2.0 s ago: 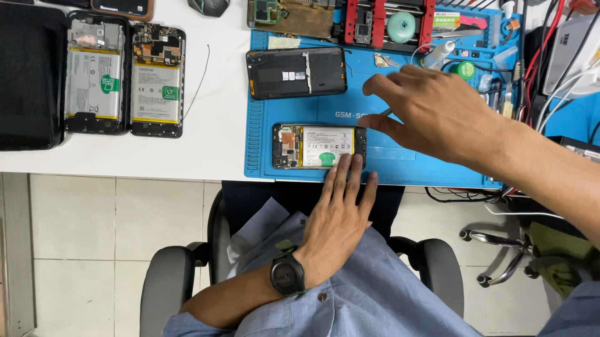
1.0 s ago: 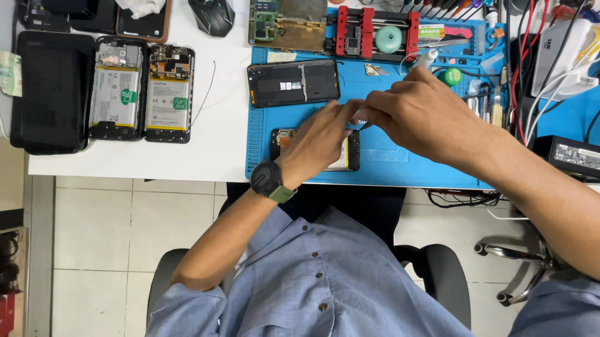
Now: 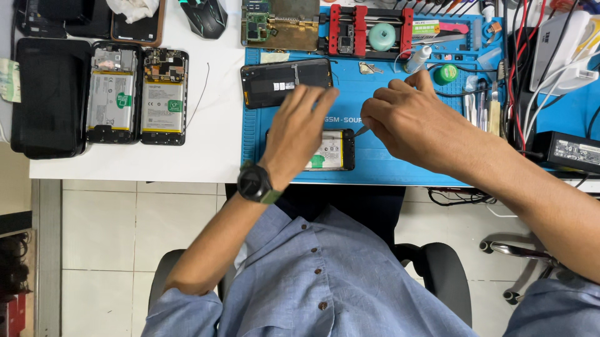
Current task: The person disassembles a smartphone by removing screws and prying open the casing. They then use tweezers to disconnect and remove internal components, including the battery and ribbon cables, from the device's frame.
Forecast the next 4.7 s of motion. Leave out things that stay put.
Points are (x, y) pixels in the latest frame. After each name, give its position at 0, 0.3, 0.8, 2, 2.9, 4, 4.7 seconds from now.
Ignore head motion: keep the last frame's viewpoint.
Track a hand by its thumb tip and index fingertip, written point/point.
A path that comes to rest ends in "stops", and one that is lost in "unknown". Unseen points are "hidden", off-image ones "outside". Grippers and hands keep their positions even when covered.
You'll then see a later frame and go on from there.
silver precision screwdriver with red cap: (367, 128) hidden hidden (371, 115) (363, 131) hidden hidden
left hand: (302, 116)/(334, 90) (368, 147)/(345, 92) (356, 128)/(346, 89) (365, 194)/(356, 163) (314, 101)/(317, 87) (349, 141)/(342, 155) (367, 154)/(349, 127)
right hand: (366, 119)/(373, 123) (351, 113)/(349, 90) (335, 126)/(335, 72) (358, 126)/(354, 98) (364, 120)/(374, 127) (336, 123)/(334, 102) (338, 119)/(344, 92)

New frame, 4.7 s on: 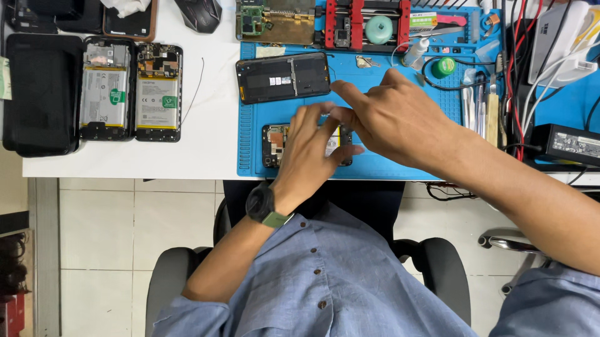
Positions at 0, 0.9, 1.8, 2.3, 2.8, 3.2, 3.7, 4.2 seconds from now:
silver precision screwdriver with red cap: hidden hidden (352, 121) (352, 123) (352, 126) (363, 131) (362, 133) hidden
left hand: (362, 149)/(345, 122) (334, 161)/(334, 155) (336, 164)/(335, 154) (336, 158)/(334, 152) (343, 135)/(337, 127) (316, 93)/(315, 94) (322, 93)/(325, 79) (351, 133)/(356, 134)
right hand: (333, 114)/(339, 86) (335, 124)/(348, 110) (344, 129)/(340, 105) (336, 128)/(345, 113) (359, 110)/(369, 125) (376, 117)/(375, 129) (359, 119)/(358, 108) (349, 122)/(345, 104)

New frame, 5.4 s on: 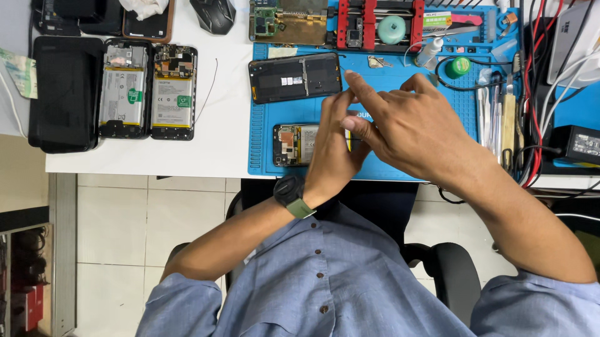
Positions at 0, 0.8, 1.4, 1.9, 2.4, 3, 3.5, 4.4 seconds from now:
silver precision screwdriver with red cap: hidden hidden (383, 122) (373, 134) (378, 136) (371, 147) (368, 147) hidden
left hand: (374, 128)/(356, 88) (373, 138)/(357, 101) (356, 155)/(356, 146) (358, 144)/(357, 138) (361, 140)/(356, 143) (326, 83)/(320, 80) (324, 92)/(336, 78) (382, 146)/(385, 93)
right hand: (345, 125)/(347, 72) (362, 116)/(365, 91) (364, 128)/(367, 106) (376, 130)/(376, 119) (382, 127)/(386, 130) (370, 138)/(366, 128) (373, 143)/(349, 117) (356, 127)/(353, 93)

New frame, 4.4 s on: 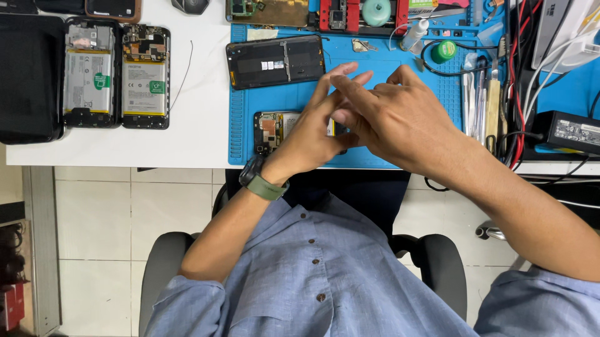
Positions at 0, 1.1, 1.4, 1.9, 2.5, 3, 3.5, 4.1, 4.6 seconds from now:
silver precision screwdriver with red cap: hidden (370, 120) (362, 123) (361, 140) (360, 141) hidden hidden hidden hidden
left hand: (366, 133)/(369, 76) (342, 133)/(346, 134) (348, 138)/(349, 132) (301, 67)/(303, 62) (310, 90)/(321, 74) (360, 155)/(363, 93) (365, 160)/(354, 86) (359, 157)/(354, 93) (357, 154)/(365, 105)
right hand: (339, 113)/(336, 76) (349, 132)/(355, 105) (364, 116)/(367, 116) (365, 127)/(371, 135) (363, 125)/(376, 136) (355, 152)/(360, 139) (340, 138)/(355, 128) (339, 132)/(349, 124) (348, 135)/(355, 138)

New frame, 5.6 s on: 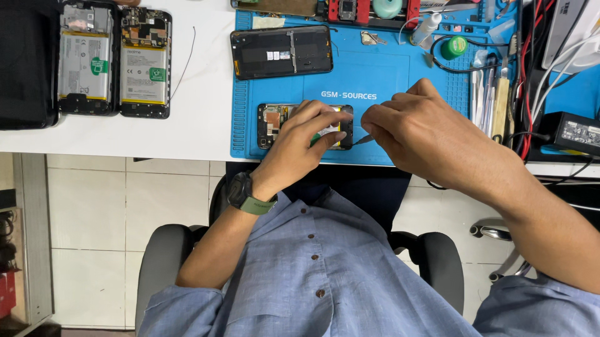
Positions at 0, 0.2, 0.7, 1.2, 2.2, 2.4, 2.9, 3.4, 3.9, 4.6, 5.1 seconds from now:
silver precision screwdriver with red cap: (367, 139) (367, 138) (361, 139) hidden hidden hidden hidden hidden hidden (356, 136) (391, 121)
left hand: (342, 135)/(352, 117) (345, 143)/(349, 129) (329, 123)/(327, 119) (297, 67)/(312, 53) (334, 147)/(343, 147) (339, 135)/(348, 134) (351, 138)/(337, 108) (357, 153)/(342, 135) (349, 149)/(343, 130) (350, 146)/(342, 139) (306, 59)/(310, 47)
right hand: (368, 128)/(373, 133) (370, 127)/(373, 132) (362, 129)/(367, 135) (352, 133)/(350, 125) (339, 144)/(343, 107) (334, 147)/(340, 117) (335, 133)/(339, 117) (342, 140)/(357, 118) (349, 135)/(365, 129) (364, 133)/(362, 127) (390, 117)/(384, 115)

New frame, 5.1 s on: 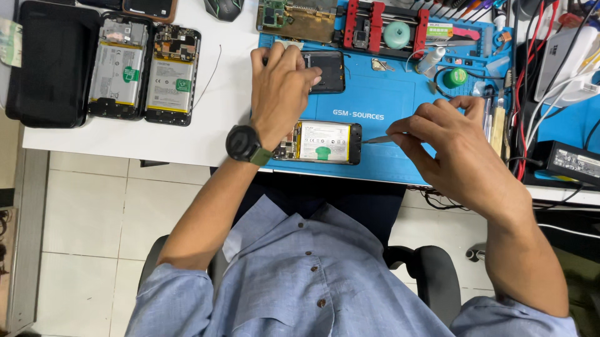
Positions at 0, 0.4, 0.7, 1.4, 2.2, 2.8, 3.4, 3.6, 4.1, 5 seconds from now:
opened smartphone with exposed battery: (317, 142) (317, 142) (317, 140) (316, 143) (315, 143) (316, 140) (362, 124) (357, 149) (350, 152) (354, 153)
silver precision screwdriver with red cap: (397, 138) (413, 138) (418, 149) (420, 100) stops
left hand: (317, 80)/(322, 70) (317, 96)/(333, 63) (349, 156)/(356, 121) (357, 165)/(372, 118) (352, 165)/(371, 119) (339, 167)/(355, 115) (362, 134)/(357, 112) (364, 148)/(354, 129) (346, 150)/(353, 145) (341, 146)/(357, 144)
right hand: (394, 136)/(389, 134) (421, 140)/(414, 137) (424, 154)/(424, 146) (384, 152)/(388, 128) (395, 147)/(394, 129) (399, 153)/(398, 143) (396, 157)/(392, 150) (397, 160)/(390, 154) (362, 167)/(350, 174) (359, 160)/(352, 175)

